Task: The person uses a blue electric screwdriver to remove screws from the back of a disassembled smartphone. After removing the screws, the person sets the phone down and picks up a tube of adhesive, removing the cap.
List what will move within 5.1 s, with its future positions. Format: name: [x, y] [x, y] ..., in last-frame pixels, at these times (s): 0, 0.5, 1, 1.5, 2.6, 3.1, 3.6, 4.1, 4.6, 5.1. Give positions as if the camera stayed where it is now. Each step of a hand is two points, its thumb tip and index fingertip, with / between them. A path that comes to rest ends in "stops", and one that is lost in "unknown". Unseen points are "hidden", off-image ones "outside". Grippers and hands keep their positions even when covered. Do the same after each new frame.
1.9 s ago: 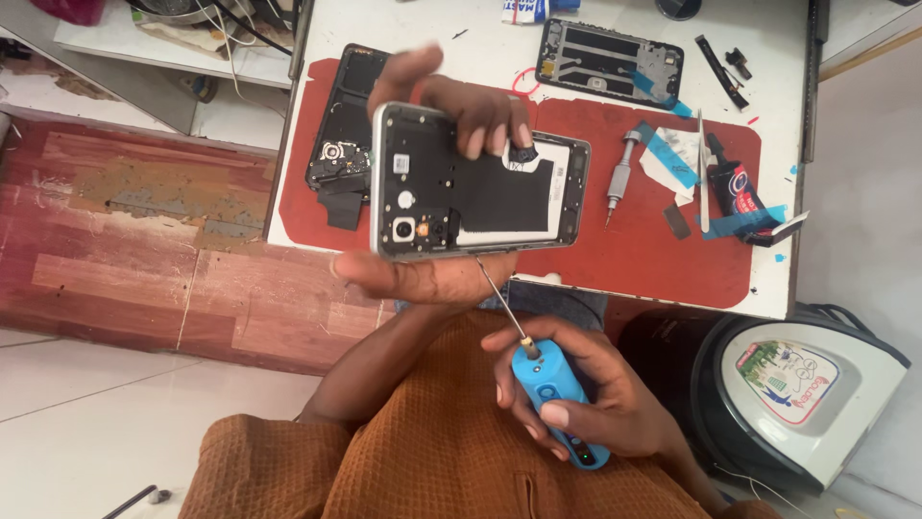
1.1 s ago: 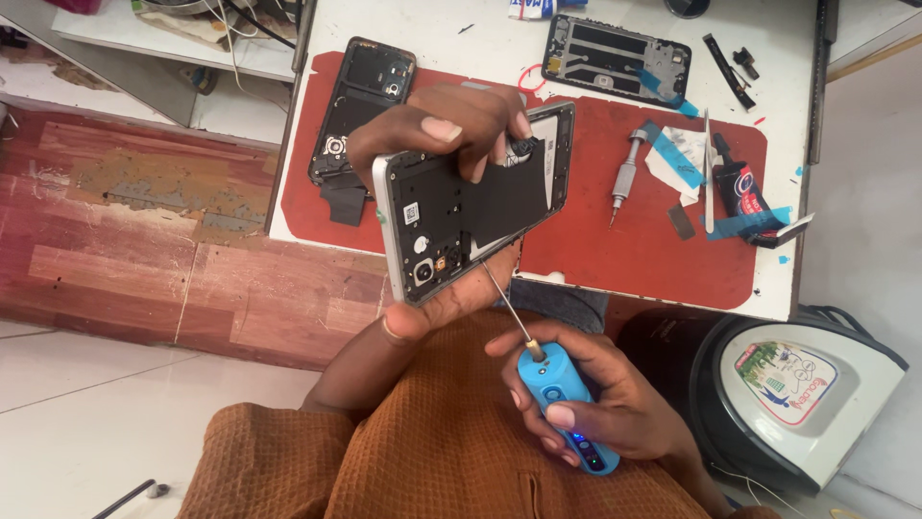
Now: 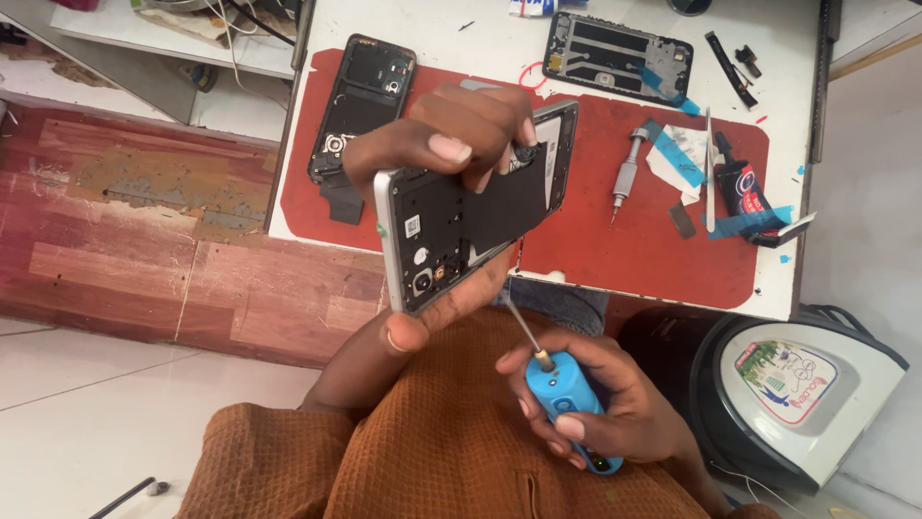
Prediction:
silver-framed smartphone with back removed: [477, 205] [481, 211] [477, 212] [482, 212] [483, 214] [476, 220] [486, 186] [479, 188] [477, 194] [471, 194]
blue electric screwdriver: [571, 409] [568, 409] [571, 408] [570, 408] [568, 407] [573, 401] [560, 390] stops
left hand: [390, 365]/[441, 152] [402, 361]/[440, 144] [403, 369]/[437, 135] [403, 365]/[439, 131] [415, 362]/[443, 108] [380, 323]/[483, 149] [370, 228]/[529, 202] [377, 248]/[525, 197] [404, 288]/[510, 177] [372, 261]/[522, 192]
right hand: [557, 420]/[508, 358] [556, 418]/[511, 359] [557, 420]/[502, 349] [553, 418]/[502, 350] [554, 420]/[506, 353] [555, 402]/[515, 339] [541, 391]/[501, 330] stops

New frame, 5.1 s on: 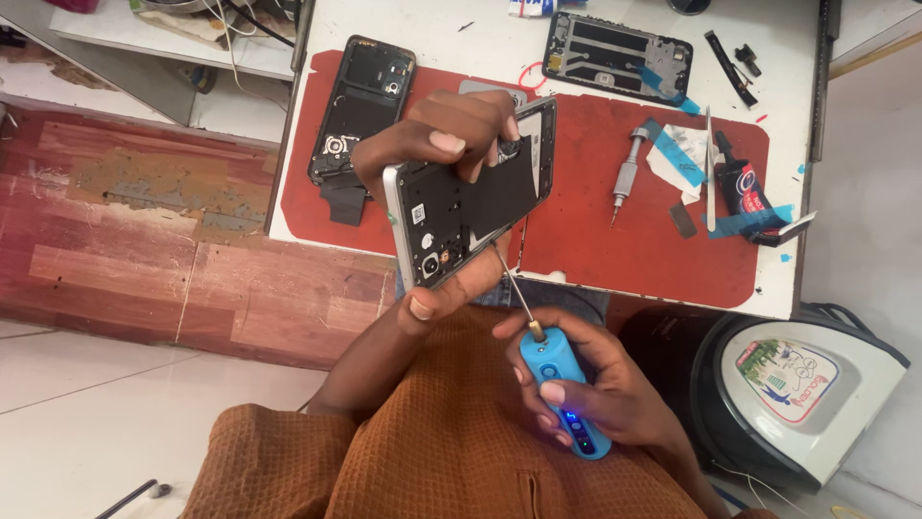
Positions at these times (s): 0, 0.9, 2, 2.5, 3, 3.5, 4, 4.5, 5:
silver-framed smartphone with back removed: [471, 195] [478, 198] [458, 198] [457, 200] [458, 204] [478, 155] [509, 178] stops
blue electric screwdriver: [563, 391] [563, 391] [563, 385] [562, 388] [562, 388] [562, 388] [558, 380] [557, 378] [552, 372]
left hand: [372, 262]/[522, 193] [369, 209]/[500, 210] [378, 312]/[403, 157] [371, 316]/[400, 154] [367, 324]/[419, 160] [350, 136]/[509, 49] [427, 61]/[592, 86] [419, 67]/[595, 89] [403, 88]/[581, 92]

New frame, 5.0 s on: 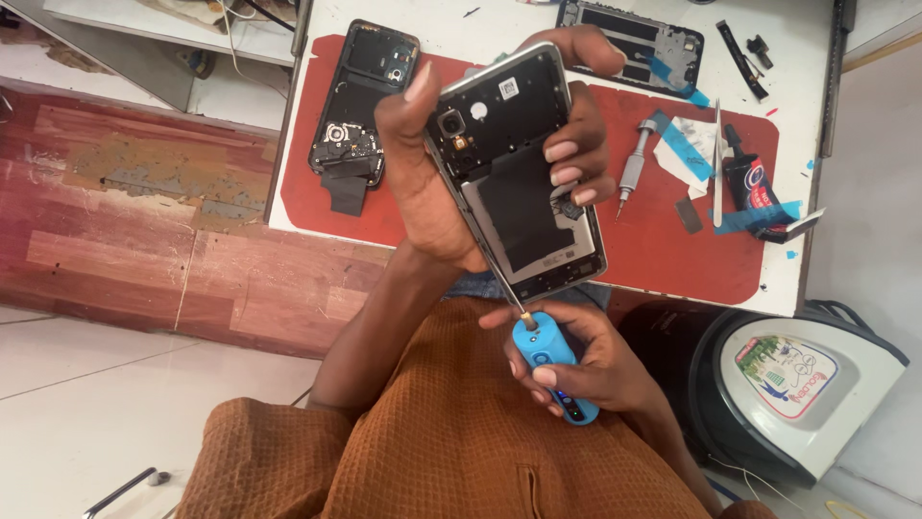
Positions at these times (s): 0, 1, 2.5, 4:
silver-framed smartphone with back removed: [516, 173] [508, 177] [531, 214] [520, 215]
blue electric screwdriver: [553, 366] [553, 370] [586, 328] [586, 345]
left hand: [409, 74]/[592, 82] [400, 209]/[535, 86] [596, 212]/[606, 206] [591, 203]/[600, 202]
right hand: [532, 372]/[491, 320] [535, 379]/[494, 318] [617, 263]/[578, 281] [614, 261]/[589, 296]

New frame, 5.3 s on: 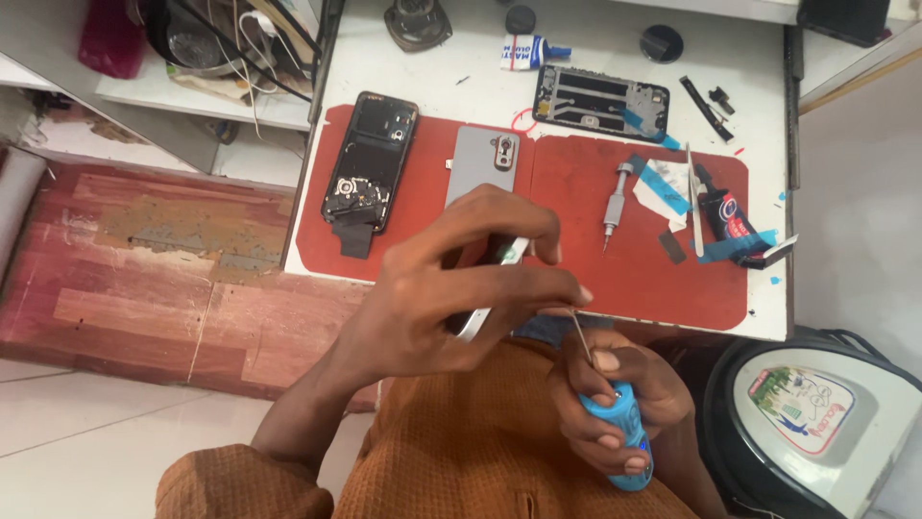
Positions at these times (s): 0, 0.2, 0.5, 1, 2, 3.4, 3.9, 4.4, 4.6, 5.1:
silver-framed smartphone with back removed: [487, 285] [470, 290] [474, 279] [431, 226] [409, 204] [393, 250] [430, 172] [511, 164] stops
blue electric screwdriver: [619, 430] [614, 437] [613, 432] [608, 424] [554, 331] [569, 416] [576, 421] [568, 411] [564, 404] [559, 406]
left hand: [535, 302]/[572, 293] [523, 316]/[554, 307] [534, 305]/[543, 289] [487, 209]/[498, 207] [359, 159]/[386, 159] [443, 314]/[420, 149] [326, 265]/[510, 160] [390, 139]/[578, 148] [393, 138]/[571, 155] [394, 127]/[566, 167]
right hand: [598, 355]/[614, 401] [590, 363]/[602, 408] [580, 351]/[596, 396] [591, 362]/[598, 399] [564, 287]/[567, 277] [566, 430]/[523, 337] [557, 437]/[505, 343] [548, 418]/[500, 338] [547, 409]/[500, 333] [542, 409]/[495, 335]

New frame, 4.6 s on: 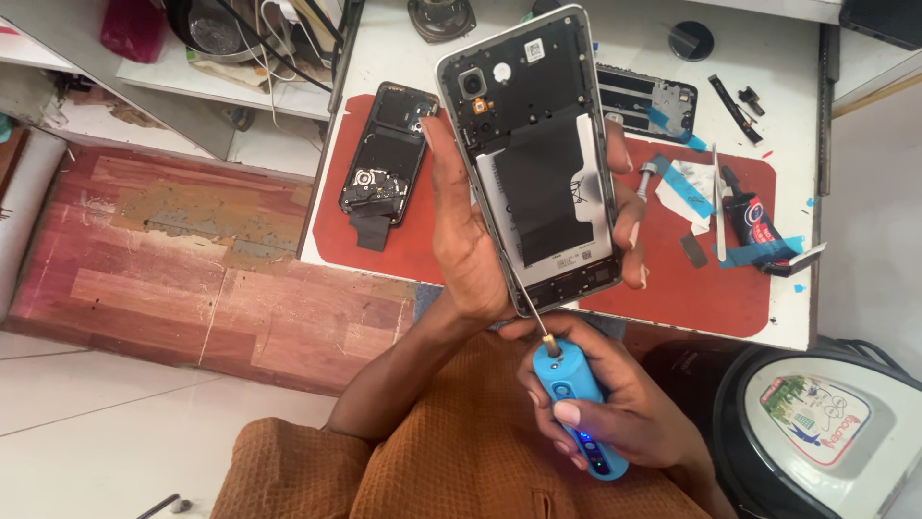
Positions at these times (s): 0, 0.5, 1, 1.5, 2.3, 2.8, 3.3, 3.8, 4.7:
silver-framed smartphone with back removed: [530, 161] [529, 158] [507, 143] [561, 154] [555, 160] [439, 169] [425, 276] stops
blue electric screwdriver: [576, 405] [570, 407] [586, 420] [595, 420] [606, 420] [598, 409] [580, 390] [584, 399] [581, 390]
left hand: [414, 130]/[596, 154] [416, 119]/[592, 166] [396, 106]/[588, 141] [466, 80]/[617, 192] [472, 85]/[601, 142] [338, 221]/[493, 127] [568, 253]/[537, 171] [565, 245]/[508, 193] [545, 253]/[519, 200]
right hand: [559, 410]/[512, 331] [553, 409]/[507, 333] [561, 426]/[515, 354] [564, 431]/[514, 355] [585, 432]/[528, 357] [578, 415]/[539, 332] [562, 387]/[543, 305] [568, 391]/[544, 319] [558, 385]/[537, 314]

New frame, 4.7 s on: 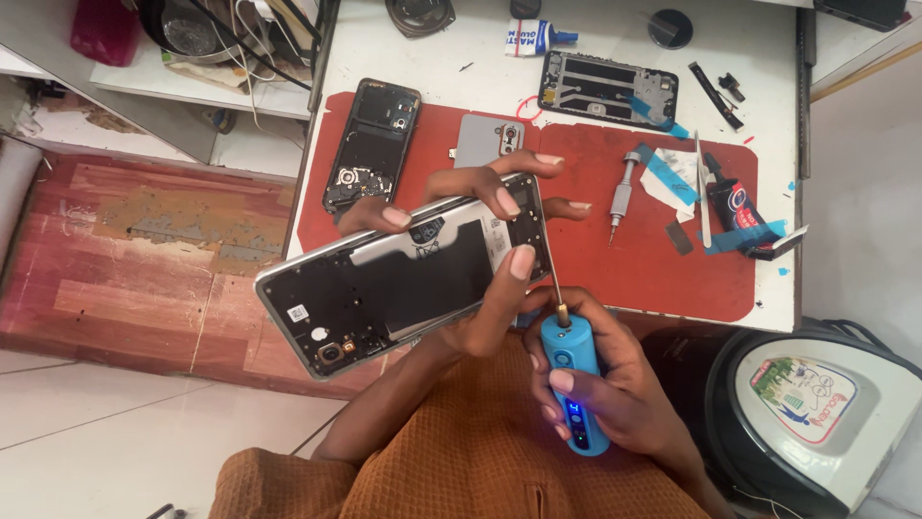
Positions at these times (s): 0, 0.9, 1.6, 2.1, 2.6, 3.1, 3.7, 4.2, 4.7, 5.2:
silver-framed smartphone with back removed: [406, 277] [408, 266] [415, 267] [409, 244] [431, 193] [437, 192] stops
blue electric screwdriver: [573, 381] [571, 375] [571, 374] [586, 374] [593, 366] [596, 375] [591, 378] stops
left hand: [532, 245]/[503, 193] [520, 240]/[512, 182] [518, 256]/[531, 158] [508, 239]/[558, 190] [449, 196]/[475, 125] [494, 197]/[501, 157] [497, 200]/[505, 164] stops
right hand: [551, 376]/[527, 306] [551, 366]/[528, 305] [548, 364]/[532, 310] [556, 366]/[537, 310] [565, 357]/[539, 300] [567, 372]/[539, 312] [562, 371]/[538, 314] [560, 370]/[535, 312] stops

